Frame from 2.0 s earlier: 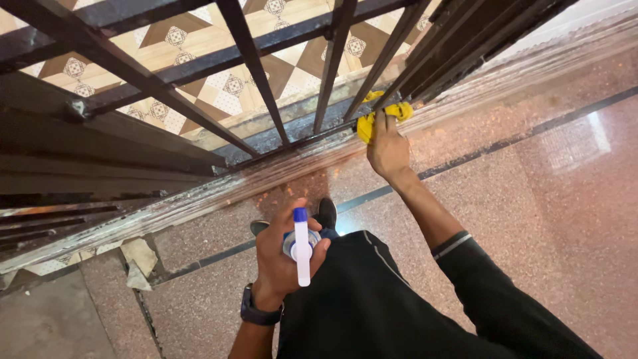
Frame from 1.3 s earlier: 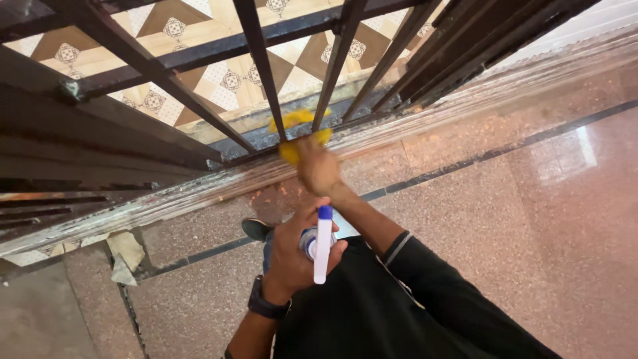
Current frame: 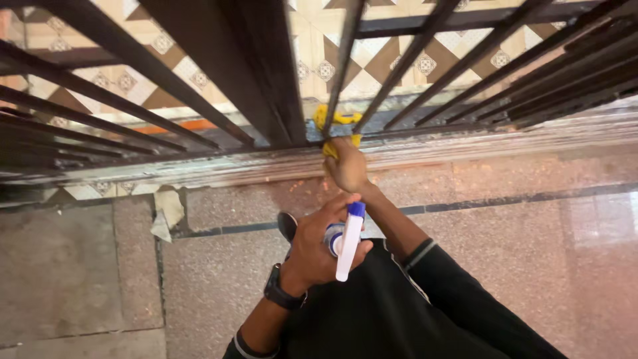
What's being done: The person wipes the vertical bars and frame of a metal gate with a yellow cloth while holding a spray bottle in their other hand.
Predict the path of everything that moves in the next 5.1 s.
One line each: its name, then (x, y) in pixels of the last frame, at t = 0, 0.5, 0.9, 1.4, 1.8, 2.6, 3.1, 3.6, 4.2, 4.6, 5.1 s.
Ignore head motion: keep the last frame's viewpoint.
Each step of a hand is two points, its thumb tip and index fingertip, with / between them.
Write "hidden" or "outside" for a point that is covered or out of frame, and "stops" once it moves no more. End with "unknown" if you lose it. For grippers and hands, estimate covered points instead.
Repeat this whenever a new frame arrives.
yellow cloth: (337, 132) (349, 159) (324, 164) (323, 165) (336, 164) (313, 162) (307, 162) (306, 158) (326, 157) (316, 155) (323, 156)
spray bottle with blue nozzle: (344, 240) (303, 238) (295, 241) (295, 245) (293, 246) (294, 245) (298, 242) (302, 240) (292, 236) stops
left hand: (369, 246)/(355, 194) (325, 245)/(315, 195) (319, 250)/(311, 200) (317, 255)/(309, 205) (317, 255)/(312, 205) (321, 248)/(309, 210) (322, 244)/(306, 196) (326, 245)/(312, 193) (318, 237)/(301, 191) (317, 236)/(298, 190) (316, 239)/(294, 192)
right hand: (329, 157)/(330, 141) (336, 178)/(345, 150) (332, 152)/(343, 119) (332, 154)/(343, 115) (337, 170)/(342, 137) (308, 185)/(320, 142) (302, 180)/(314, 136) (302, 153)/(310, 113) (317, 175)/(329, 146) (311, 179)/(327, 140) (317, 170)/(333, 138)

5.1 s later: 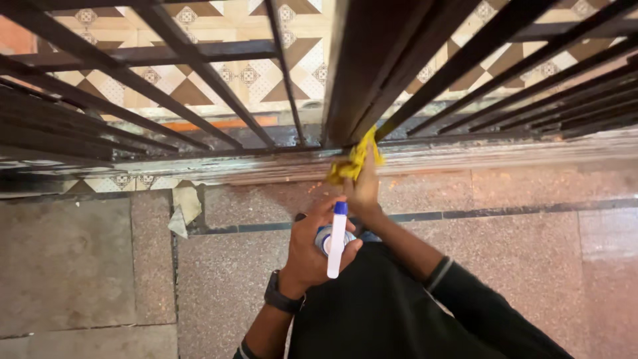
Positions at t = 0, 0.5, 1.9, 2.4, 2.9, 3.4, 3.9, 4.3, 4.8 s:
yellow cloth: (357, 160) (333, 152) (315, 159) (296, 162) (326, 153) (278, 167) (260, 170) (290, 147) (424, 136)
spray bottle with blue nozzle: (334, 240) (328, 244) (322, 254) (295, 258) (318, 266) (304, 263) (294, 267) (298, 269) (299, 273)
left hand: (360, 244)/(341, 196) (352, 247)/(338, 209) (349, 252)/(322, 207) (318, 256)/(299, 214) (340, 271)/(325, 219) (328, 264)/(309, 218) (322, 265)/(298, 217) (324, 270)/(307, 221) (326, 275)/(310, 225)
right hand: (349, 173)/(368, 142) (329, 160)/(337, 154) (314, 169)/(316, 140) (319, 180)/(314, 152) (328, 162)/(329, 147) (280, 177)/(275, 154) (269, 187)/(257, 165) (301, 164)/(297, 139) (340, 163)/(345, 139)

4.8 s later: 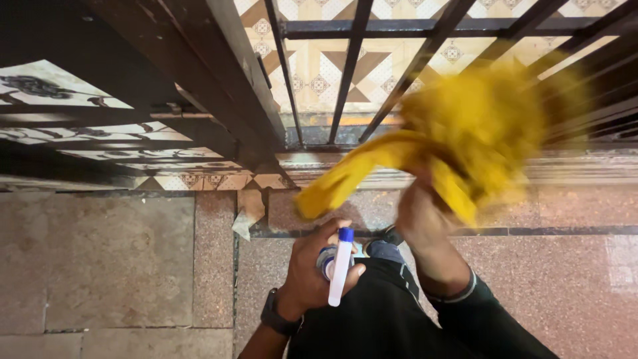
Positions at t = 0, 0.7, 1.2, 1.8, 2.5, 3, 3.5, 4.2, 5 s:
yellow cloth: (464, 135) (448, 112) (408, 107) (412, 170) (444, 163) (442, 119) (433, 127) (490, 76) (447, 98)
spray bottle with blue nozzle: (336, 264) (349, 262) (355, 263) (356, 256) (344, 252) (341, 252) (340, 256) (342, 259) (336, 254)
left hand: (362, 269)/(347, 218) (373, 268)/(362, 218) (380, 269)/(367, 219) (377, 264)/(368, 217) (367, 259)/(360, 213) (363, 262)/(359, 214) (362, 263)/(355, 214) (365, 264)/(357, 217) (357, 264)/(355, 214)
right hand: (377, 163)/(382, 139) (409, 126)/(450, 95) (365, 115)/(395, 100) (466, 157)/(437, 132) (433, 158)/(457, 136) (431, 111)/(464, 99) (417, 130)/(450, 103) (472, 82)/(507, 56) (439, 104)/(486, 75)

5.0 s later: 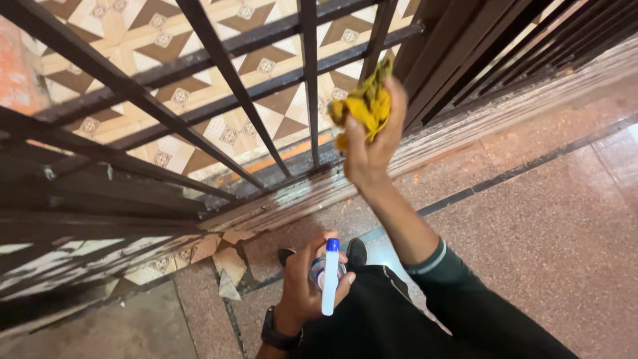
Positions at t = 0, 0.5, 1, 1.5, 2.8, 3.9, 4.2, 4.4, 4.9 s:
yellow cloth: (365, 106) (387, 84) (477, 68) (379, 112) (359, 159) (385, 132) (365, 152) (359, 148) (358, 157)
spray bottle with blue nozzle: (328, 275) (330, 273) (337, 275) (354, 269) (327, 275) (343, 272) (353, 275) stops
left hand: (351, 276)/(331, 232) (353, 274)/(336, 229) (360, 276)/(338, 234) (376, 270)/(355, 227) (350, 275)/(324, 234) (365, 274)/(346, 231) (376, 276)/(358, 231) (378, 281)/(363, 236) (376, 276)/(358, 232)
right hand: (361, 112)/(387, 79) (383, 80)/(405, 53) (463, 63)/(500, 41) (382, 107)/(389, 90) (367, 154)/(368, 149) (373, 151)/(382, 127) (359, 153)/(363, 127) (357, 149)/(356, 126) (356, 145)/(355, 135)

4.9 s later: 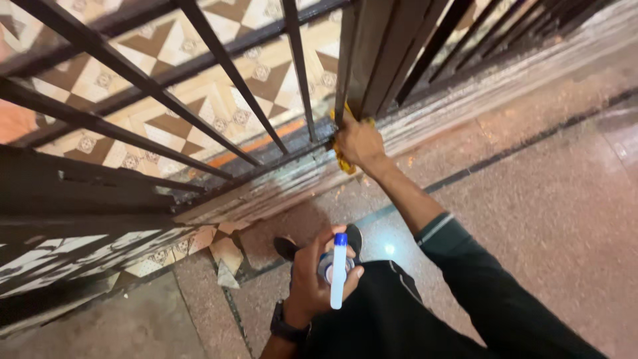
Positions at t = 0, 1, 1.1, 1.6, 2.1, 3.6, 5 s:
yellow cloth: (344, 145) (346, 156) (346, 153) (344, 135) (338, 143) (321, 150) (333, 173)
right hand: (341, 131)/(340, 122) (344, 140)/(347, 132) (345, 141)/(342, 115) (341, 136)/(344, 113) (342, 138)/(350, 119) (334, 133)/(332, 106) (332, 143)/(325, 105)

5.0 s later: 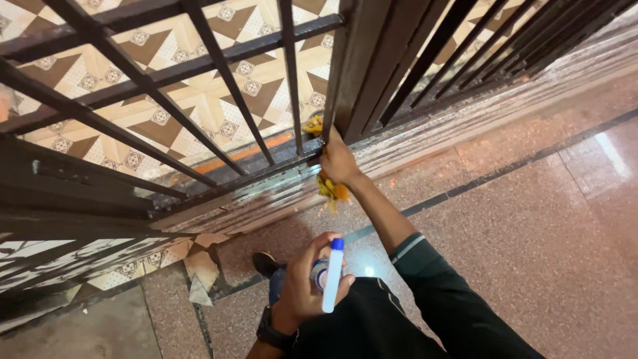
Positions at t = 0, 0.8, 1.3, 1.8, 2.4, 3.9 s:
yellow cloth: (327, 182) (311, 153) (340, 154) (365, 104) (413, 40) (399, 50)
spray bottle with blue nozzle: (329, 274) (328, 279) (320, 277) (323, 277) (321, 283) (317, 283)
left hand: (350, 279)/(335, 235) (350, 281)/(332, 235) (343, 278)/(326, 235) (344, 281)/(326, 239) (342, 288)/(326, 241) (338, 288)/(328, 241)
right hand: (326, 153)/(322, 116) (314, 150)/(308, 121) (345, 142)/(347, 124) (387, 95)/(394, 76) (398, 63)/(407, 39) (384, 75)/(404, 57)

